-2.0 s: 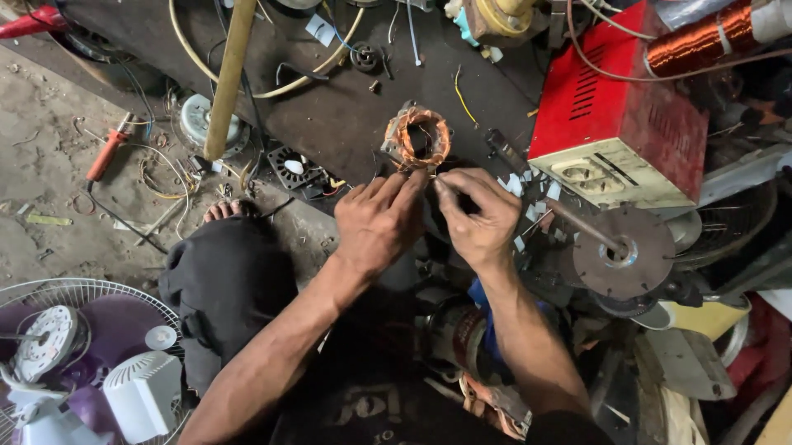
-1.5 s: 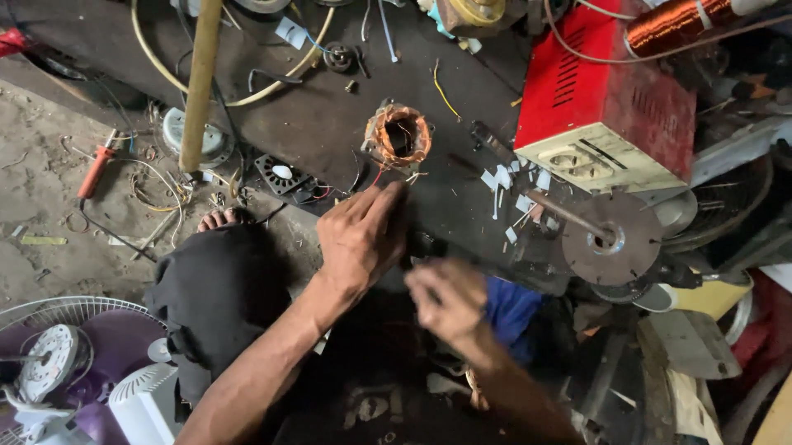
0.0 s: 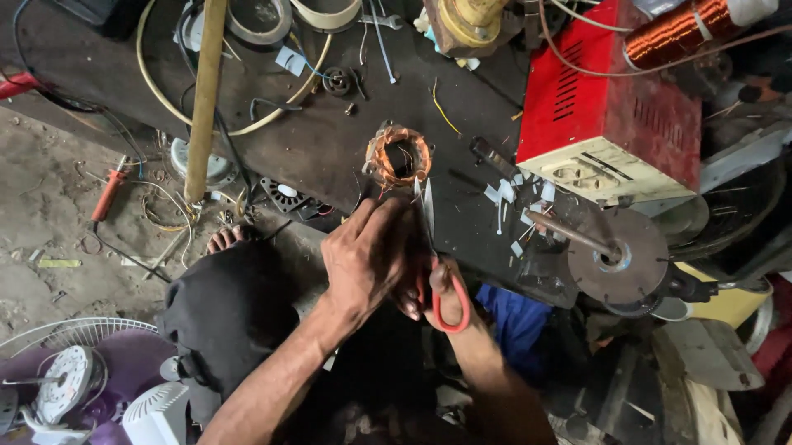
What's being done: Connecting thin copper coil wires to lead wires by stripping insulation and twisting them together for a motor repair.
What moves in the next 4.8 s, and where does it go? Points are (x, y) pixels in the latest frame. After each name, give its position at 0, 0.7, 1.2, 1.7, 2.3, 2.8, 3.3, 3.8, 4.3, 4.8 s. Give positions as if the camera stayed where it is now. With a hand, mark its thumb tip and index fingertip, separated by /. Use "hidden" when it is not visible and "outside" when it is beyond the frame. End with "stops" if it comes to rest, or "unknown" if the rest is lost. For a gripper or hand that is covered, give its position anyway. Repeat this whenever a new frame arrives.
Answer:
red-handled scissors: (434, 260) (433, 255) (447, 275) (458, 334) (450, 363) (443, 416) (422, 428) (412, 419) (517, 405) (401, 388)
short white lead wire: hidden hidden (358, 215) (411, 300) (443, 348) (459, 418) (438, 407) (433, 388) (402, 401) (364, 418)
left hand: (407, 215)/(409, 208) (408, 216)/(408, 206) (408, 232)/(408, 220) (434, 288)/(433, 287) (441, 351)/(448, 354) (450, 432)/(460, 431) (442, 422)/(444, 433) (430, 411)/(425, 415) (356, 434)/(353, 443) (364, 421)/(362, 430)
right hand: (439, 263)/(410, 292) (436, 260)/(415, 292) (431, 291)/(421, 305) (435, 331)/(454, 310) (438, 359)/(458, 337) (437, 395)/(451, 371) (436, 375)/(446, 391) (402, 408)/(409, 393) (537, 394)/(513, 392) (395, 413)/(403, 385)

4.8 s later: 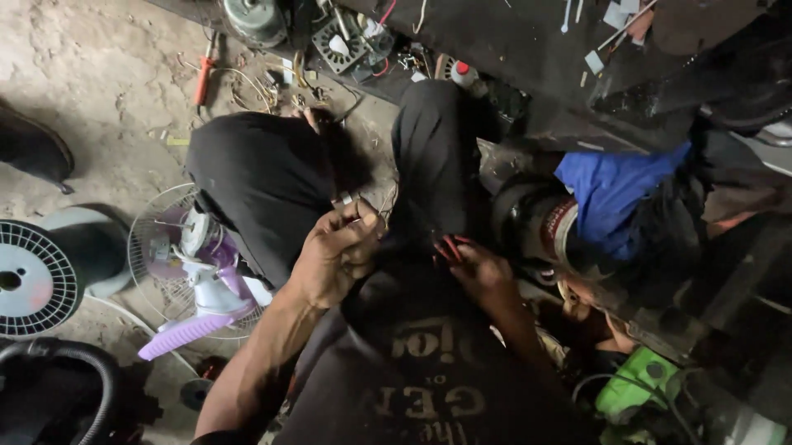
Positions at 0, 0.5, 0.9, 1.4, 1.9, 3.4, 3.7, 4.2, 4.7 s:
red-handled scissors: (450, 248) hidden hidden hidden hidden hidden (470, 206) (440, 54) (431, 19)
short white lead wire: (375, 215) hidden hidden hidden hidden outside hidden hidden hidden
left hand: (374, 217)/(374, 227) outside outside outside outside outside outside outside outside
right hand: (442, 269)/(453, 246) (452, 228)/(455, 213) (446, 199)/(448, 185) outside outside (464, 268)/(474, 243) (450, 206)/(463, 200) (441, 57)/(426, 104) (428, 17)/(414, 71)

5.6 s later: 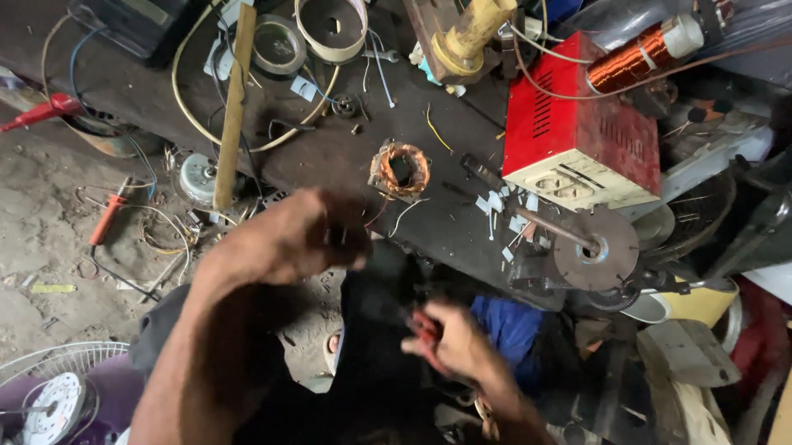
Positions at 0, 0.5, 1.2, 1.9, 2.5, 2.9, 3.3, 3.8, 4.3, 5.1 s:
left hand: (354, 257)/(369, 251) (343, 174)/(345, 144) (410, 204)/(415, 177) (416, 210)/(415, 199) (427, 196)/(424, 192) (420, 199)/(420, 193) (413, 198)/(415, 194) stops
right hand: (408, 350)/(410, 322) (440, 223)/(436, 212) (415, 173)/(411, 166) (431, 184)/(434, 178) (432, 186)/(434, 188) (438, 187)/(437, 185) (433, 186)/(434, 182) (437, 180)/(438, 185) (438, 176)/(442, 192) (429, 176)/(434, 186)

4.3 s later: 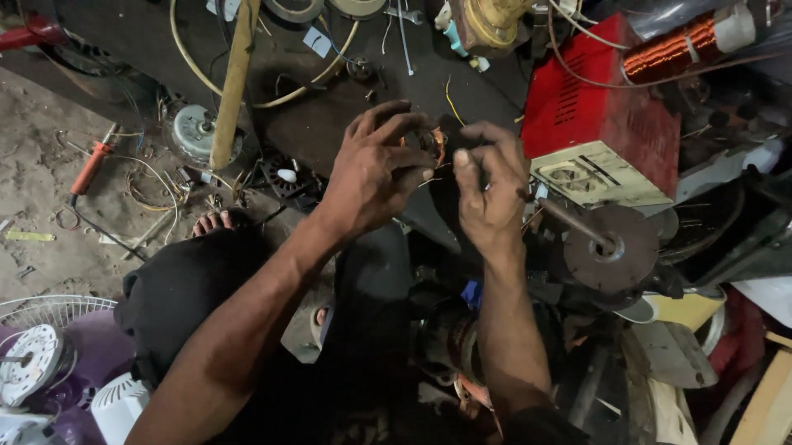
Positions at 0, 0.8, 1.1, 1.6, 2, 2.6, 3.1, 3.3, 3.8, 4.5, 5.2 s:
short blue lead wire: (338, 51) (338, 51) (338, 51) (359, 53) (377, 55) (415, 59) (498, 236) (486, 267) (458, 243) hidden hidden
left hand: (431, 172)/(434, 168) (433, 173)/(432, 169) (433, 172)/(432, 167) (359, 72)/(375, 60) (358, 75)/(362, 59) (371, 44)/(369, 31) (470, 219)/(471, 207) (475, 277)/(477, 271) (456, 256)/(454, 242) (411, 192)/(423, 154) (429, 176)/(433, 148)
right hand: (463, 151)/(463, 169) (451, 152)/(454, 163) (458, 148)/(457, 162) (499, 214)/(495, 210) (491, 210)/(491, 213) (498, 211)/(504, 213) (497, 237)/(499, 227) (495, 247)/(487, 242) (464, 234)/(464, 235) (457, 177)/(467, 159) (460, 164)/(459, 153)

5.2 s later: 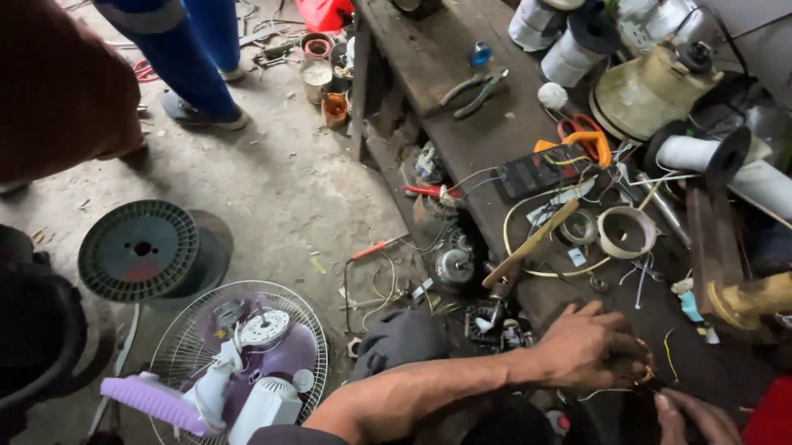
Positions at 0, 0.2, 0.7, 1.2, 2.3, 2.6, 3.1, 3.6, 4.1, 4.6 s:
left hand: (637, 376)/(648, 361) (638, 380)/(645, 365) (618, 374)/(630, 349) (634, 362)/(635, 354) (642, 370)/(636, 370) (647, 372)/(640, 372) (654, 370)/(646, 372) (654, 369)/(645, 373) (648, 370)/(639, 371) (647, 380)/(640, 376)
right hand: (664, 398)/(665, 389) (668, 401)/(665, 395) (669, 404)/(662, 398) (666, 402)/(662, 399) (675, 385)/(669, 380) (677, 379)/(671, 375) (672, 373)/(667, 368) (665, 374)/(662, 372) (655, 382)/(654, 380) (666, 382)/(662, 382)

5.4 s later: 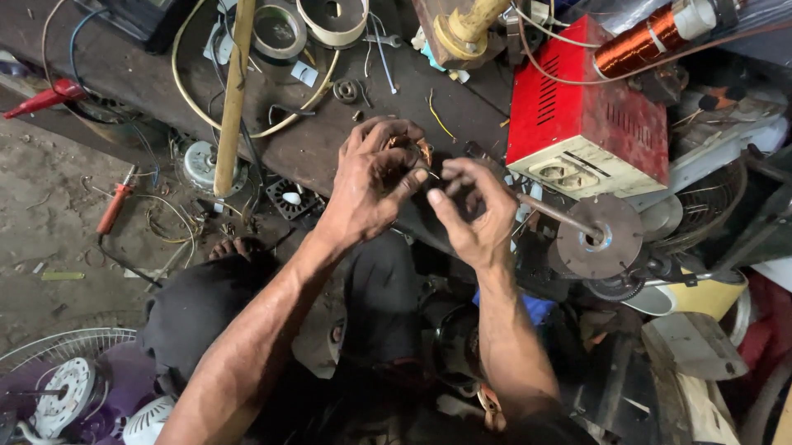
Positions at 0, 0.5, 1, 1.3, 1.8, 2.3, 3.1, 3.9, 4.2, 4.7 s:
short blue lead wire: (427, 172) (421, 170) (426, 173) (426, 176) (428, 176) (429, 175) (428, 175) (423, 165) (415, 184) (415, 184)
left hand: (427, 173)/(420, 179) (426, 175)/(422, 173) (425, 175)/(421, 178) (426, 177)/(422, 178) (427, 178)/(421, 179) (426, 178)/(423, 178) (425, 178)/(420, 177) (418, 174)/(420, 156) (403, 138)/(398, 112) (284, 89)/(290, 74)
right hand: (433, 189)/(445, 165) (436, 175)/(432, 175) (433, 175)/(439, 165) (435, 177)/(438, 179) (433, 180)/(441, 171) (429, 187)/(440, 167) (438, 177)/(447, 164) (494, 198)/(498, 194) (487, 253)/(492, 251) (491, 246)/(489, 240)

